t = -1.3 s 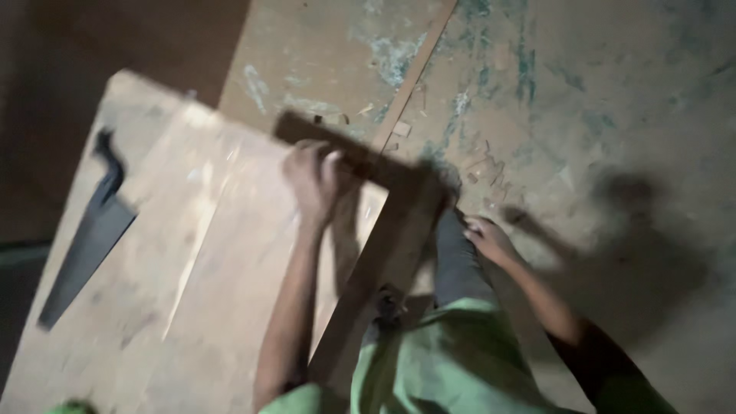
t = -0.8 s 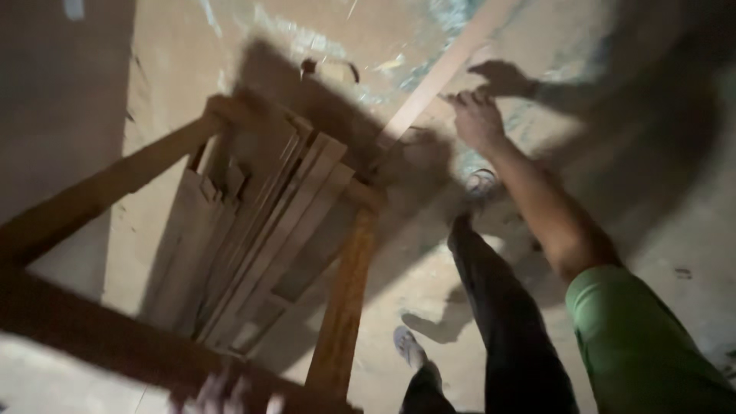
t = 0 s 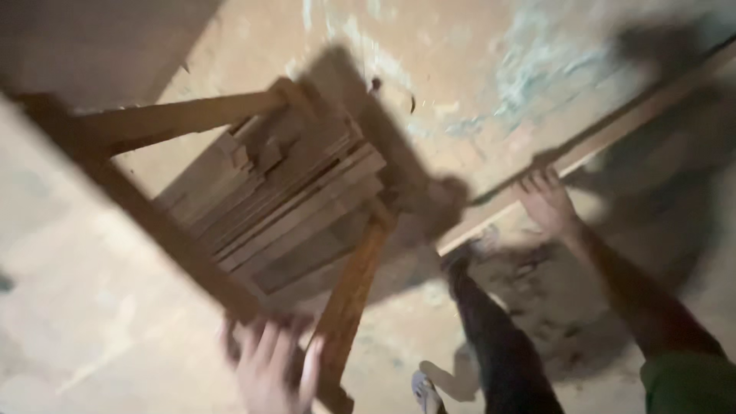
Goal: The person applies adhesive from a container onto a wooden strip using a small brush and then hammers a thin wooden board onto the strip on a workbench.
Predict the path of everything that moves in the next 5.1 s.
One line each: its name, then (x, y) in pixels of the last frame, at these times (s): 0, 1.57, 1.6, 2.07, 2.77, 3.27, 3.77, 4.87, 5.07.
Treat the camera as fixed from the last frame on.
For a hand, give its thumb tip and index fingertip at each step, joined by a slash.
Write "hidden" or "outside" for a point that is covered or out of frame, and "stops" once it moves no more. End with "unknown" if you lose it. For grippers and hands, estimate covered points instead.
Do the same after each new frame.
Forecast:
long light wooden strip: (609, 133) outside outside outside outside outside outside (291, 368) (282, 367)
hand saw with black handle: (83, 263) (83, 263) (83, 263) (83, 263) (191, 228) (489, 192) (413, 202) (395, 179) (426, 225)
left hand: (315, 335)/(295, 311) (271, 353)/(259, 333) (266, 351)/(254, 331) (280, 335)/(251, 333) (225, 310)/(191, 308) (405, 237)/(403, 210) (382, 216)/(387, 204) (385, 229)/(383, 219) (383, 229)/(380, 213)
right hand: (519, 216)/(520, 179) (389, 290)/(393, 290) (380, 305)/(385, 303) (182, 232)/(169, 217) (321, 222)/(293, 171) (519, 306)/(519, 284) (464, 290)/(463, 283) (441, 275)/(439, 246) (474, 310)/(472, 285)

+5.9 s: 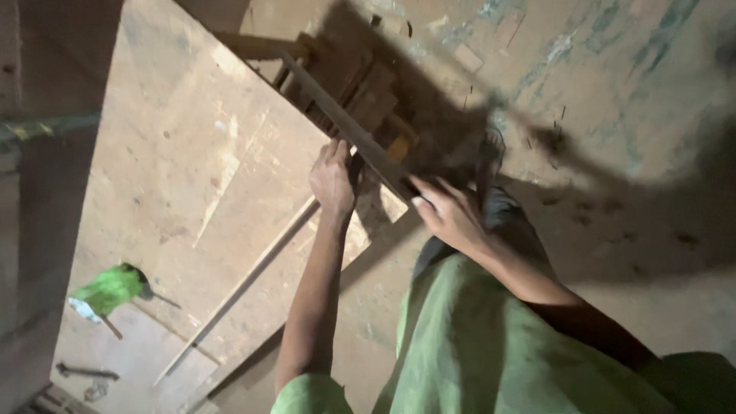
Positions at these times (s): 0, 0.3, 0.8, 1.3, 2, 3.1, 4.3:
long light wooden strip: (256, 266) (256, 266) (266, 259) (266, 264) (260, 273) (276, 304) (301, 349)
hand saw with black handle: (354, 132) (370, 146) (395, 144) (342, 105) (361, 80) (438, 62) (366, 74)
left hand: (360, 158)/(350, 148) (358, 164)/(347, 144) (368, 156)/(357, 139) (371, 151)/(361, 143) (366, 144)/(352, 140) (390, 130)/(354, 116) (350, 162)/(335, 144)
right hand: (414, 195)/(409, 171) (429, 207)/(427, 184) (460, 210)/(462, 206) (414, 176)/(414, 156) (431, 170)/(437, 167) (489, 185)/(491, 156) (438, 174)/(439, 177)

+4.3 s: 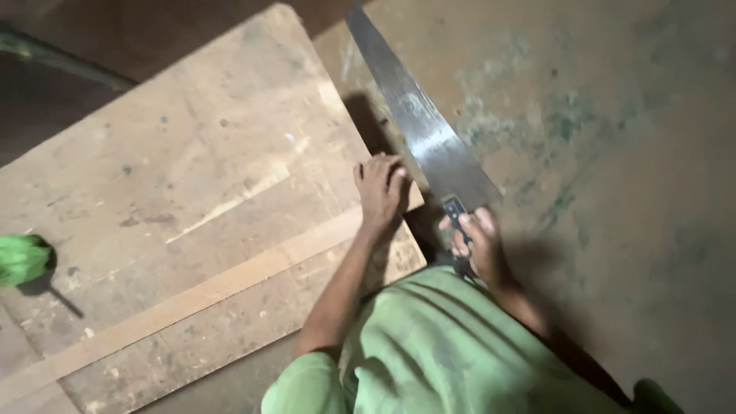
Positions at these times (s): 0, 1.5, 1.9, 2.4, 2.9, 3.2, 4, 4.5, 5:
long light wooden strip: (201, 297) (232, 269) (237, 272) (209, 268) (132, 348) (54, 409) (85, 389) (79, 384) (79, 385)
hand saw with black handle: (425, 132) (200, 93) stops
left hand: (403, 167)/(396, 150) (366, 270)/(377, 271) (297, 286)/(304, 286) (261, 373)/(266, 369) (220, 408)/(228, 405) outside (106, 384)/(90, 373) stops
right hand: (463, 214)/(458, 218) (305, 209)/(289, 198) (306, 242)/(289, 231) (279, 250)/(258, 237) (170, 341)/(160, 338) (122, 401)/(112, 396) (127, 373)/(117, 367) (124, 363)/(114, 358) (118, 369)/(103, 364)

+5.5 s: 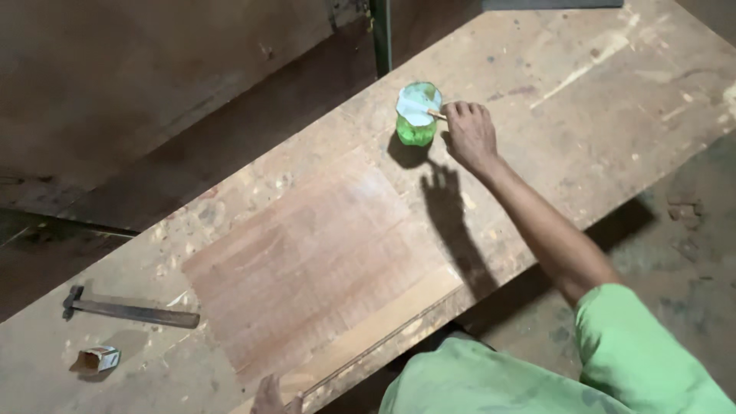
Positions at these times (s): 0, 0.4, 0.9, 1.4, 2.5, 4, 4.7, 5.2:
long light wooden strip: (293, 382) (289, 379) (284, 381) (284, 383) (281, 331) stops
small wooden glue brush: (438, 115) (430, 104) (410, 108) (416, 115) (341, 330) (403, 255) (447, 225) (448, 226)
left hand: (303, 387)/(274, 359) (320, 370)/(290, 350) (326, 367)/(296, 350) (322, 368)/(293, 355) (282, 407)/(258, 403) (297, 392)/(281, 378) (301, 386)/(286, 371) (309, 376)/(296, 361)
right hand: (445, 134)/(445, 114) (448, 104)/(442, 105) (424, 109)/(429, 112) (431, 112)/(432, 111) (381, 327)/(371, 314) (440, 267)/(425, 252) (474, 240)/(464, 227) (479, 240)/(464, 225)

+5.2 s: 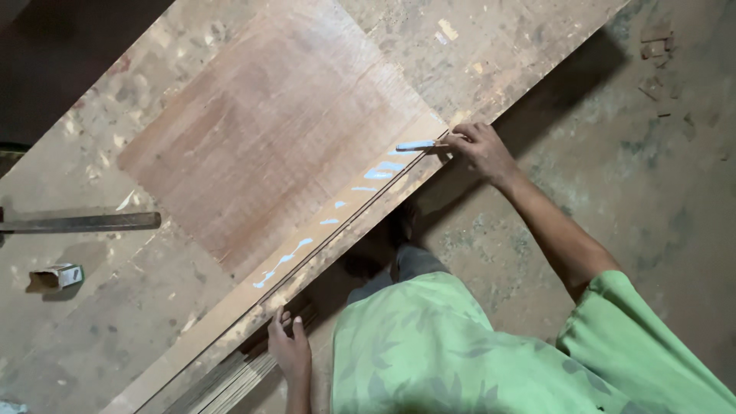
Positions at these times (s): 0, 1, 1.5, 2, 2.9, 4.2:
long light wooden strip: (251, 292) (251, 292) (251, 292) (245, 309) (244, 304) (250, 297)
small wooden glue brush: (428, 146) (456, 139) (460, 140) (456, 147) (426, 172) (454, 146)
left hand: (297, 319)/(280, 307) (306, 311)/(292, 296) (299, 318)/(286, 303) (274, 319)/(247, 308) (242, 323)/(218, 300) (245, 320)/(222, 296)
right hand: (462, 154)/(445, 138) (483, 169)/(474, 145) (480, 175)/(472, 149) (477, 187)/(467, 155) (454, 198)/(439, 172) (470, 182)/(463, 157)

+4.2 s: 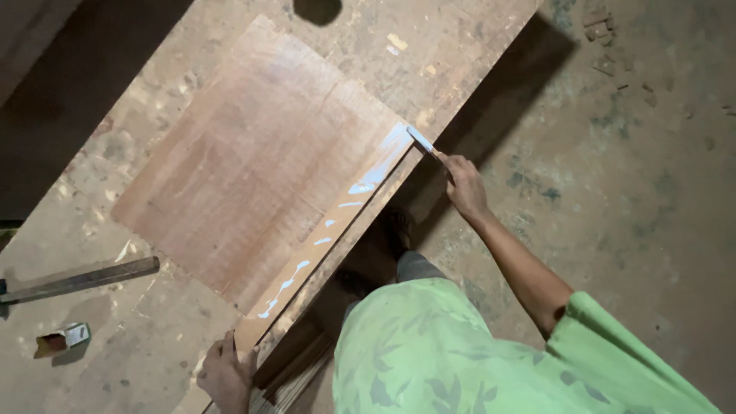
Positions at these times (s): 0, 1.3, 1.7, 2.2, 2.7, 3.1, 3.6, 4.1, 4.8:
long light wooden strip: (258, 322) (260, 325) (259, 329) (262, 320) (267, 312) (272, 302) (274, 293) (278, 289) (288, 274)
small wooden glue brush: (430, 148) (395, 182) (360, 217) (382, 200) (333, 251) (368, 211) (349, 214) (351, 210) (323, 256)
left hand: (256, 353)/(231, 332) (266, 348)/(240, 328) (268, 346)/(243, 328) (272, 339)/(243, 322) (276, 335)/(248, 317) (272, 339)/(245, 318) (275, 331)/(249, 312) (270, 341)/(240, 322) (279, 325)/(254, 307)
right hand: (451, 179)/(440, 157) (417, 207)/(399, 187) (397, 229)/(377, 213) (416, 219)/(392, 197) (376, 262)/(349, 244) (399, 230)/(379, 210) (378, 238)/(357, 219) (374, 235)/(363, 220) (357, 278)/(332, 260)

